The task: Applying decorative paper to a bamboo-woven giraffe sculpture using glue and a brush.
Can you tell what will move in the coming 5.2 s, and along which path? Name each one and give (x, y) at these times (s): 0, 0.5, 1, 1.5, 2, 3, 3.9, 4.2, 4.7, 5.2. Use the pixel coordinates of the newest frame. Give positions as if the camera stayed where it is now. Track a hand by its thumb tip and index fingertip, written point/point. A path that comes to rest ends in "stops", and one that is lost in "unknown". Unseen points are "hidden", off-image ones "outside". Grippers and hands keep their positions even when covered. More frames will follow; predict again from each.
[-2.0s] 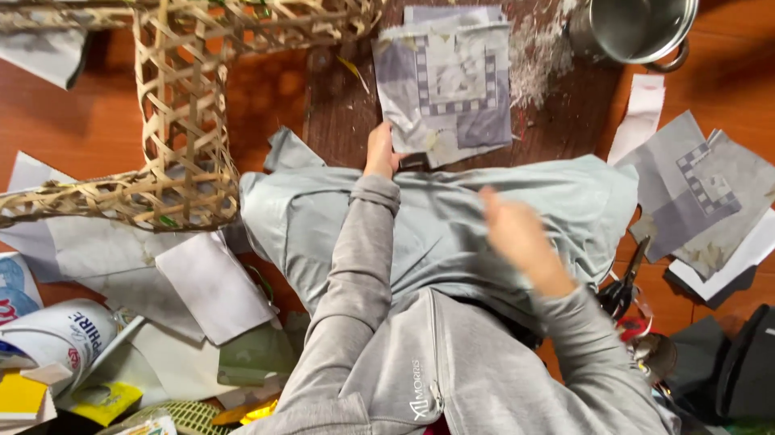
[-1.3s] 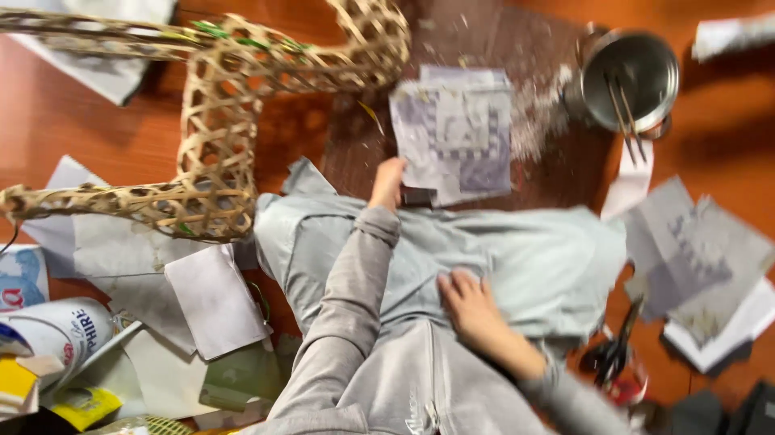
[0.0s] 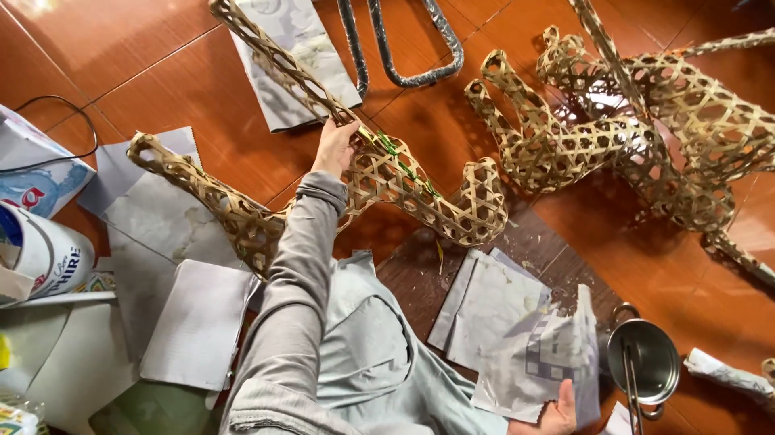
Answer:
woven bamboo giraffe frame: (361, 173) (371, 204) (440, 270) (435, 269) (430, 274) (430, 274) (437, 272) stops
grey-lilac patterned paper sheet: (541, 360) (574, 377) (557, 345) (516, 342) (516, 344) (516, 343) (522, 331) (523, 326) (511, 319) (513, 315)
left hand: (356, 117)/(350, 111) (438, 246)/(444, 229) (463, 352)/(473, 339) (443, 315)/(451, 305) (440, 233)/(444, 225) (448, 231)/(450, 232) (466, 230)/(466, 228) (466, 226)/(474, 223) (452, 226)/(450, 222) (452, 227)/(451, 225)
right hand: (571, 372)/(549, 345) (573, 395)/(574, 368) (504, 354)/(527, 343) (468, 361)/(478, 335) (467, 363)/(475, 338) (468, 363)/(470, 343) (475, 346)/(476, 326) (474, 350)/(477, 331) (469, 340)/(473, 322) (468, 337)/(474, 322)

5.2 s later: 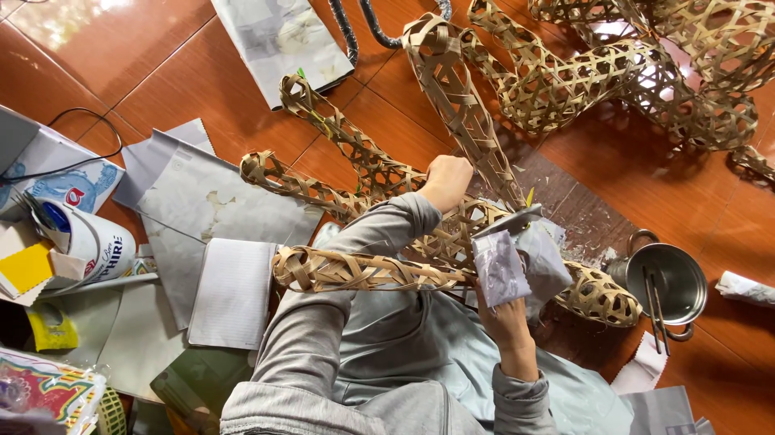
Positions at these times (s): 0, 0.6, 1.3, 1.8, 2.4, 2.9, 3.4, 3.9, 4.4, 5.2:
woven bamboo giraffe frame: (446, 232) (445, 227) (447, 230) (440, 228) (444, 222) (438, 219) (448, 233) (440, 225) (446, 223) (433, 223)
grey-lilac patterned paper sheet: (521, 255) (521, 255) (519, 256) (522, 253) (595, 271) (531, 262) (534, 270) (513, 259) (511, 270) (520, 261)
left hand: (454, 179)/(452, 177) (447, 173)/(447, 169) (455, 184)/(455, 184) (463, 197)/(471, 181) (481, 237)/(487, 212) (462, 221)/(476, 220) (491, 235)/(490, 221) (467, 220)/(468, 208) (471, 216)/(473, 209) (471, 214)/(468, 210)
right hand: (478, 283)/(481, 267) (482, 280)/(483, 266) (481, 280)/(482, 265) (486, 278)/(487, 263) (535, 287)/(540, 278) (490, 288)/(479, 256) (469, 302)/(483, 250) (484, 311)/(476, 271) (576, 300)/(570, 331) (605, 278)/(616, 284)

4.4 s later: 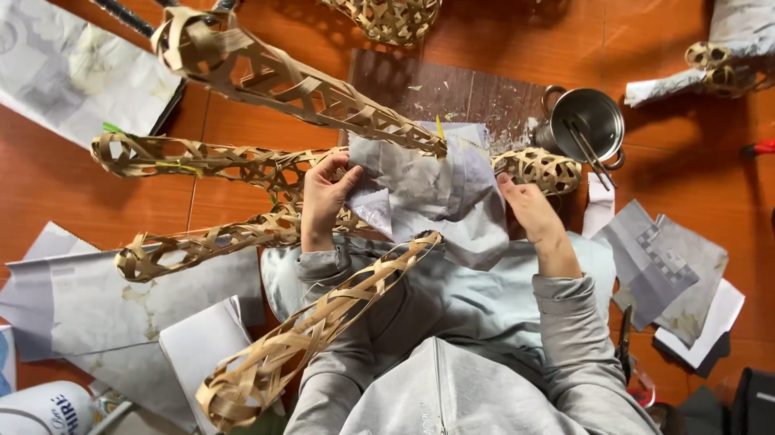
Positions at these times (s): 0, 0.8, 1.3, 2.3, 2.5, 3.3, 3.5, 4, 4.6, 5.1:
grey-lilac patterned paper sheet: (430, 193) (430, 181) (425, 179) (429, 188) (436, 185) (434, 182) (429, 181) (423, 175) (423, 166) (415, 159)
left hand: (361, 171)/(359, 162) (362, 167)/(358, 165) (365, 170)/(359, 169) (412, 145)/(404, 131) (414, 142)/(407, 127) (416, 162)/(420, 159) (404, 149)/(413, 148) (387, 143)/(396, 146) (392, 150)/(388, 145) (395, 171)/(377, 141)
right hand: (499, 180)/(510, 210) (506, 150)/(518, 149) (431, 204)/(429, 174) (427, 225)/(426, 166) (429, 221)/(432, 164) (426, 219)/(427, 163) (424, 214)/(427, 158) (420, 207)/(426, 149) (421, 197)/(426, 141) (410, 178)/(415, 125)

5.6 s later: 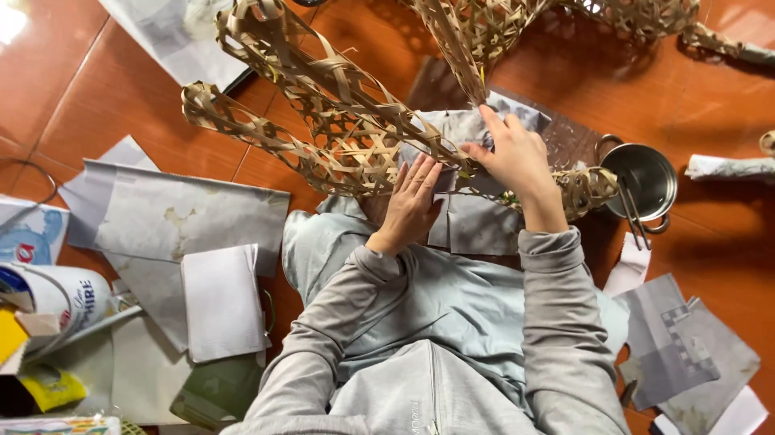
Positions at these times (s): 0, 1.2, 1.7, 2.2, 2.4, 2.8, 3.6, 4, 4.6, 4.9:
woven bamboo giraffe frame: (390, 155) (397, 158) (392, 173) (388, 174) (389, 173) (390, 180) (401, 194) stops
grey-lilac patterned paper sheet: (466, 145) (469, 156) (463, 176) (458, 179) (458, 179) (470, 199) (486, 204) (479, 205) (469, 218) (472, 214)
left hand: (440, 196)/(438, 162) (417, 192)/(422, 170) (428, 170)/(433, 154) (427, 177)/(433, 161) (419, 165)/(425, 157) (473, 183)/(479, 146) (479, 195)/(461, 180) (479, 187)/(455, 186) (479, 187)/(475, 150) (477, 182)/(474, 175)
right hand: (463, 146)/(484, 105) (456, 176)/(481, 133) (451, 205)/(472, 160) (450, 207)/(471, 162) (451, 209)/(473, 163) (455, 221)/(476, 185) (524, 173)/(516, 164) (515, 186)/(524, 173) (483, 182)/(466, 167) (513, 146)/(482, 149)

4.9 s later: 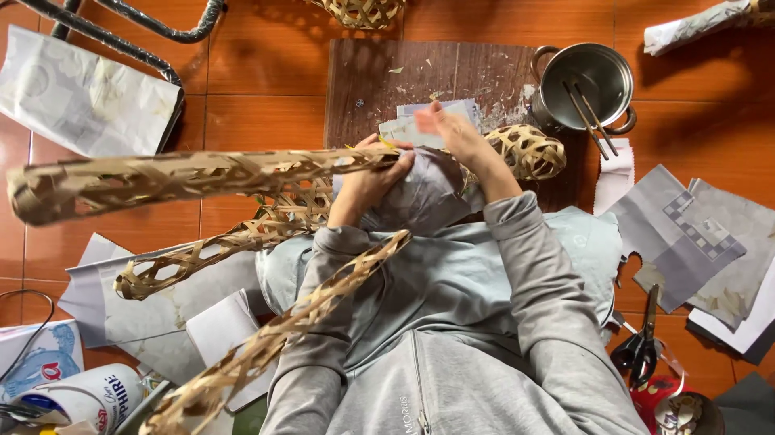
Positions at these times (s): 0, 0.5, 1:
woven bamboo giraffe frame: (341, 199) (332, 141) (292, 156)
grey-lilac patterned paper sheet: (421, 191) (398, 133) (360, 138)
left hand: (412, 158)/(410, 151) (352, 85)/(370, 83) (292, 100)/(318, 84)
right hand: (437, 107)/(414, 120) (450, 187)/(467, 145) (410, 181)/(417, 157)

